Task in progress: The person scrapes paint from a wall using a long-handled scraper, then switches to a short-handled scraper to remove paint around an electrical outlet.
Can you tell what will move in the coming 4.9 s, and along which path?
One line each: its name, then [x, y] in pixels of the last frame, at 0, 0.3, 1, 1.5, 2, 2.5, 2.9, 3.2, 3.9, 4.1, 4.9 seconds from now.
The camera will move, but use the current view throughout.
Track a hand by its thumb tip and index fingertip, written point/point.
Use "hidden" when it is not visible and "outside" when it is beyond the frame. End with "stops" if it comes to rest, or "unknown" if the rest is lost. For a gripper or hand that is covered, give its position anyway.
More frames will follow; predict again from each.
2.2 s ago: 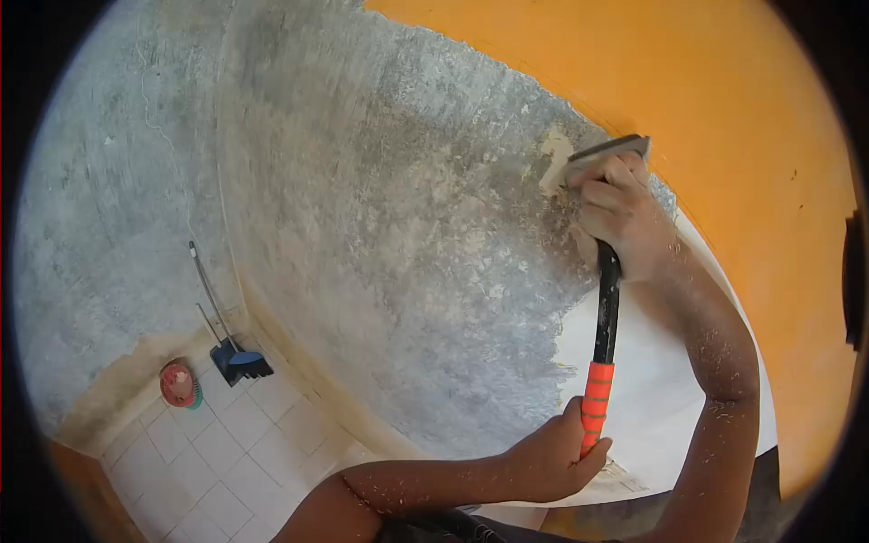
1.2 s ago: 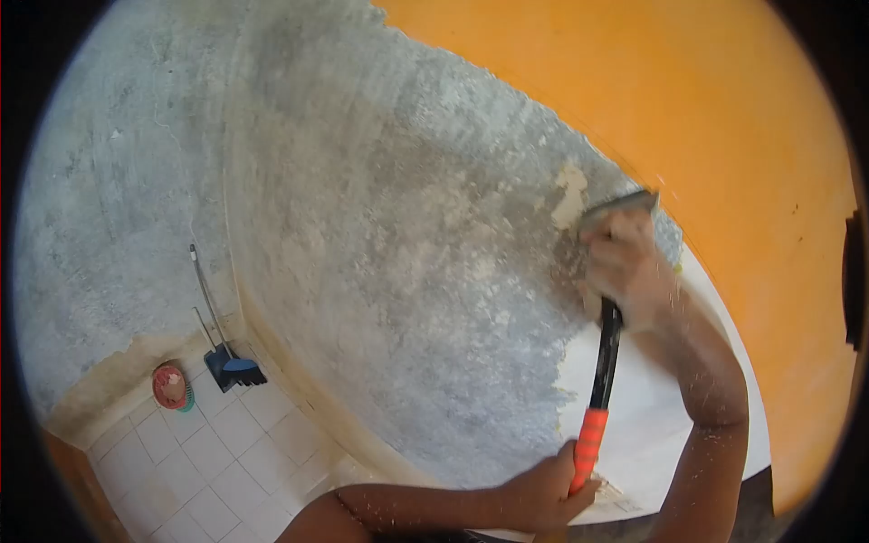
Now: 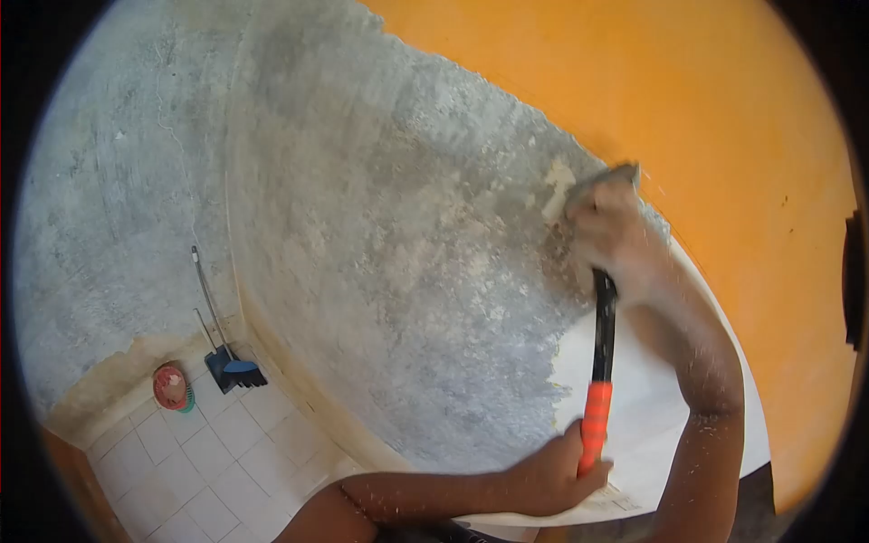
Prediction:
long paint scraper with black shaft and orange grip: [604, 326] [595, 326] [589, 298] [591, 316] [596, 293] [592, 310] [599, 311] [594, 308] [587, 321] [585, 306] [579, 296]
left hand: [612, 466]/[601, 441] [598, 464]/[585, 442] [595, 447]/[586, 426] [583, 453]/[574, 433] [596, 453]/[590, 430] [592, 460]/[587, 435] [594, 462]/[588, 439] [592, 461]/[586, 438] [583, 468]/[578, 443] [588, 458]/[579, 432] [589, 448]/[579, 427]
right hand: [589, 272]/[601, 262] [583, 272]/[591, 264] [569, 247]/[573, 227] [577, 257]/[578, 243] [577, 242]/[579, 224] [574, 254]/[580, 236] [583, 257]/[590, 241] [582, 258]/[589, 242] [571, 256]/[579, 242] [569, 257]/[577, 240] [563, 241]/[571, 232]

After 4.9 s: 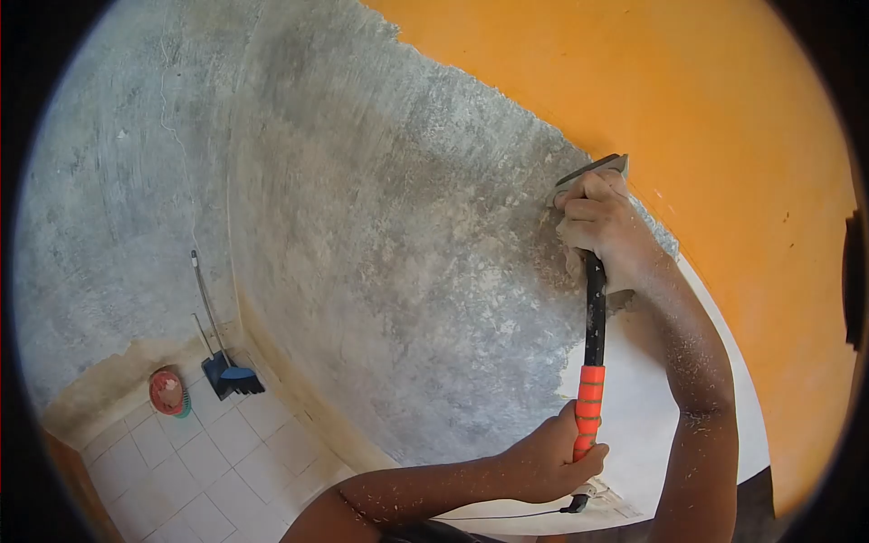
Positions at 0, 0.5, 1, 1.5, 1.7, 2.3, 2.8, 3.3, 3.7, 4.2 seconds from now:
long paint scraper with black shaft and orange grip: [595, 312] [601, 334] [510, 327] [437, 316] [448, 307] [456, 312] [447, 297] [441, 290] [439, 262] [431, 264]
left hand: [603, 457]/[592, 437] [594, 476]/[590, 449] [446, 436]/[448, 411] [371, 394]/[364, 382] [385, 382]/[379, 371] [412, 389]/[406, 378] [396, 370]/[387, 356] [378, 359]/[368, 343] [361, 331]/[346, 315] [357, 328]/[343, 309]
right hand: [579, 258]/[588, 250] [589, 283]/[600, 270] [562, 281]/[561, 265] [489, 286]/[480, 273] [502, 276]/[493, 262] [483, 278]/[486, 270] [485, 266]/[489, 261] [479, 262]/[483, 252] [484, 243]/[493, 237] [478, 237]/[486, 229]

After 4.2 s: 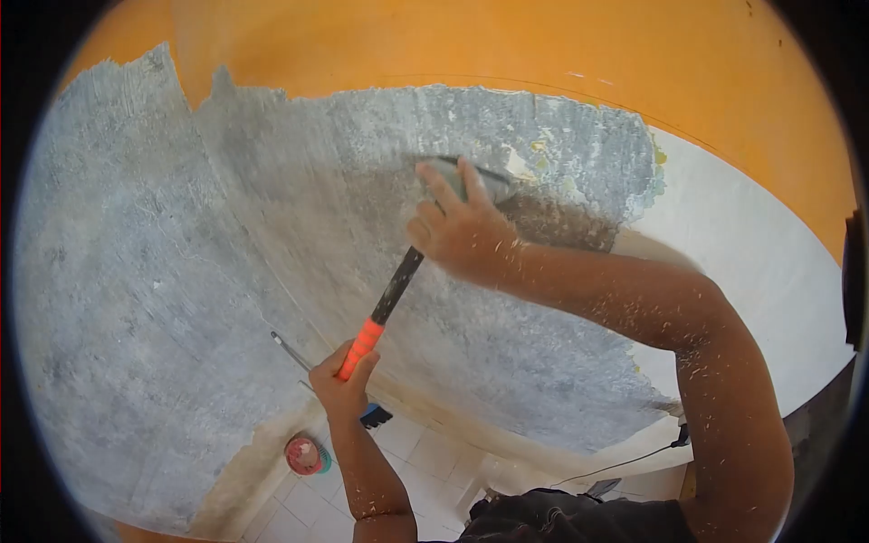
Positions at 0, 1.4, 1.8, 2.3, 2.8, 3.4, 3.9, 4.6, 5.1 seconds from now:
long paint scraper with black shaft and orange grip: [405, 273] [388, 249] [392, 247] [398, 256] [385, 240] [384, 230] [381, 238] [370, 225] [381, 219]
left hand: [374, 352]/[360, 341] [334, 339]/[315, 320] [340, 335]/[322, 315] [351, 336]/[336, 318] [336, 325]/[319, 307] [325, 313]/[310, 297] [327, 321]/[310, 304] [306, 305]/[292, 287] [313, 306]/[301, 287]
right hand: [428, 228]/[432, 217] [429, 222]/[419, 211] [428, 213]/[421, 205] [436, 224]/[429, 220] [425, 206]/[422, 205] [426, 208]/[424, 204] [417, 200]/[407, 185] [415, 186]/[409, 173] [419, 190]/[422, 181]

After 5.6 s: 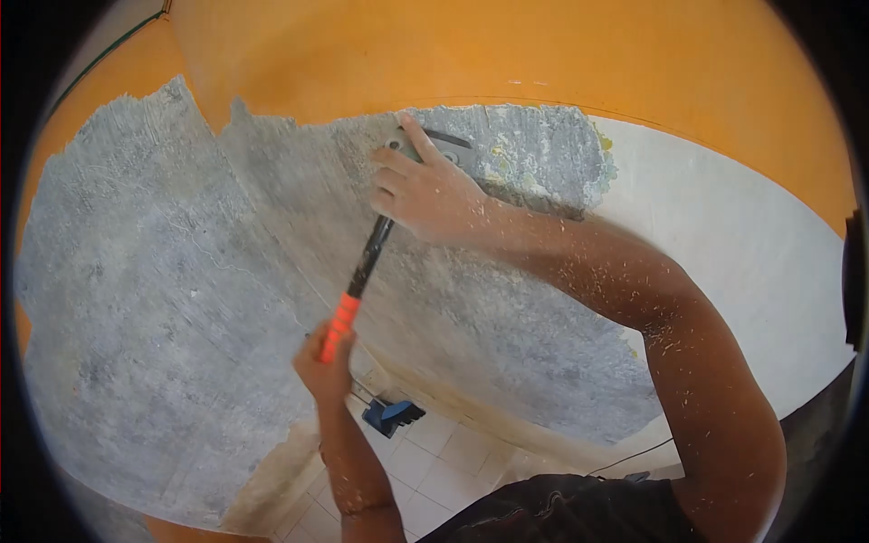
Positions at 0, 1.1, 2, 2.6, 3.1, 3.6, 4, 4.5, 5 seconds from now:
long paint scraper with black shaft and orange grip: [376, 240] [604, 171] [561, 146] [534, 150] [553, 164] [565, 165] [579, 182] [586, 172] [594, 165]
left hand: [345, 329]/[335, 323] [584, 175]/[577, 147] [568, 112]/[546, 136] [525, 110]/[509, 137] [540, 116]/[528, 149] [559, 129]/[542, 156] [576, 140]/[555, 166] [592, 135]/[568, 162] [596, 123]/[571, 154]
right hand: [410, 198]/[393, 192] [622, 191]/[598, 166] [603, 171]/[586, 153] [587, 164]/[565, 147] [608, 180]/[573, 153] [618, 189]/[588, 164] [602, 205]/[584, 181] [636, 204]/[614, 188] [643, 201]/[618, 176]

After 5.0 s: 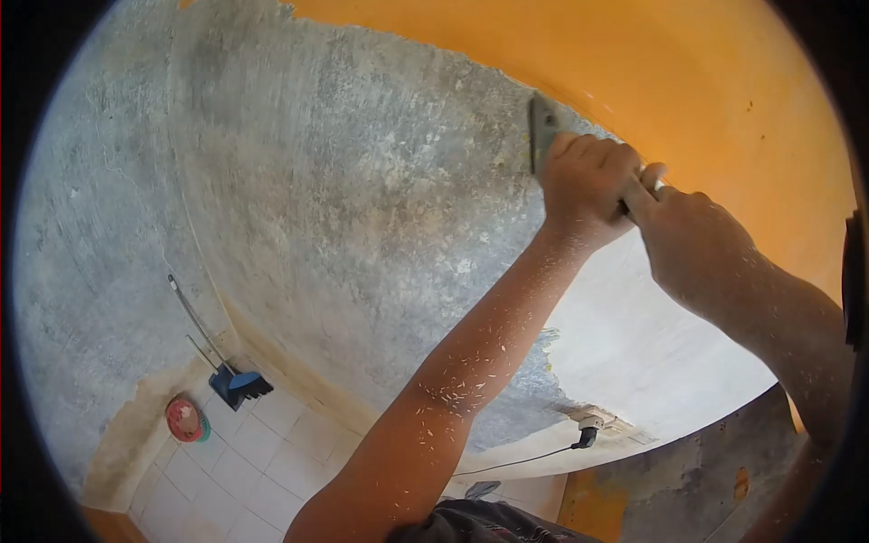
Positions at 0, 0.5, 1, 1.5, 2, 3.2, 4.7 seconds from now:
long paint scraper with black shaft and orange grip: [641, 198] [647, 182] [618, 180] [604, 189] [642, 193] [613, 148] [553, 115]
left hand: [655, 169]/[624, 180] [657, 153]/[630, 167] [632, 142]/[603, 171] [623, 154]/[598, 175] [655, 155]/[623, 176] [632, 121]/[598, 141] [571, 82]/[541, 100]
right hand: [675, 241]/[657, 215] [672, 223]/[649, 187] [671, 239]/[640, 187] [645, 233]/[622, 191] [675, 236]/[648, 185] [658, 202]/[629, 158] [611, 158]/[578, 121]

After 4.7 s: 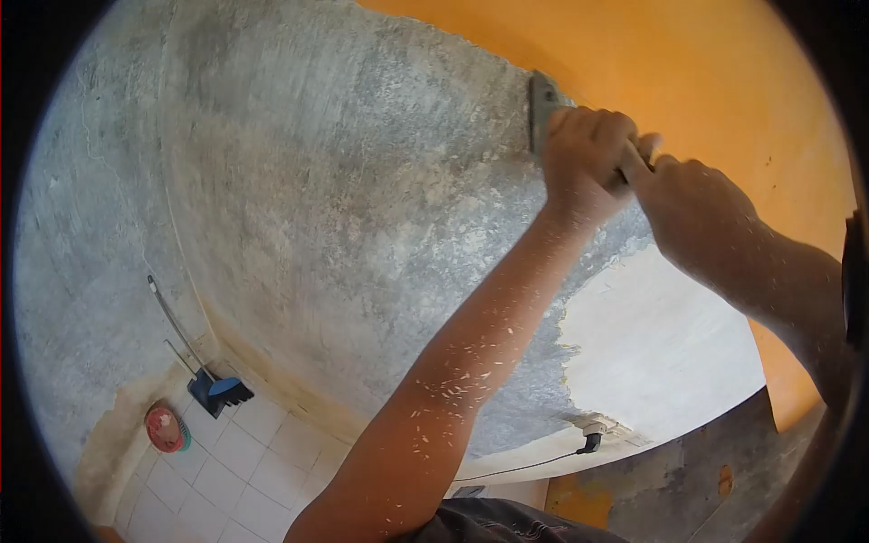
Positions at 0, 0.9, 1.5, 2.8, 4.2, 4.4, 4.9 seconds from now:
long paint scraper with black shaft and orange grip: [633, 163] [634, 197] [636, 294] [441, 269] [494, 293] stops
left hand: [655, 137]/[626, 147] [646, 168]/[622, 182] [627, 271]/[646, 262] [398, 374]/[390, 386] [440, 391]/[440, 409] [440, 390]/[448, 410] [457, 390]/[460, 408]
right hand: [677, 211]/[653, 172] [666, 236]/[646, 194] [632, 302]/[635, 273] [504, 155]/[477, 192] [534, 202]/[526, 219] [531, 201]/[524, 216] [522, 201]/[514, 213]

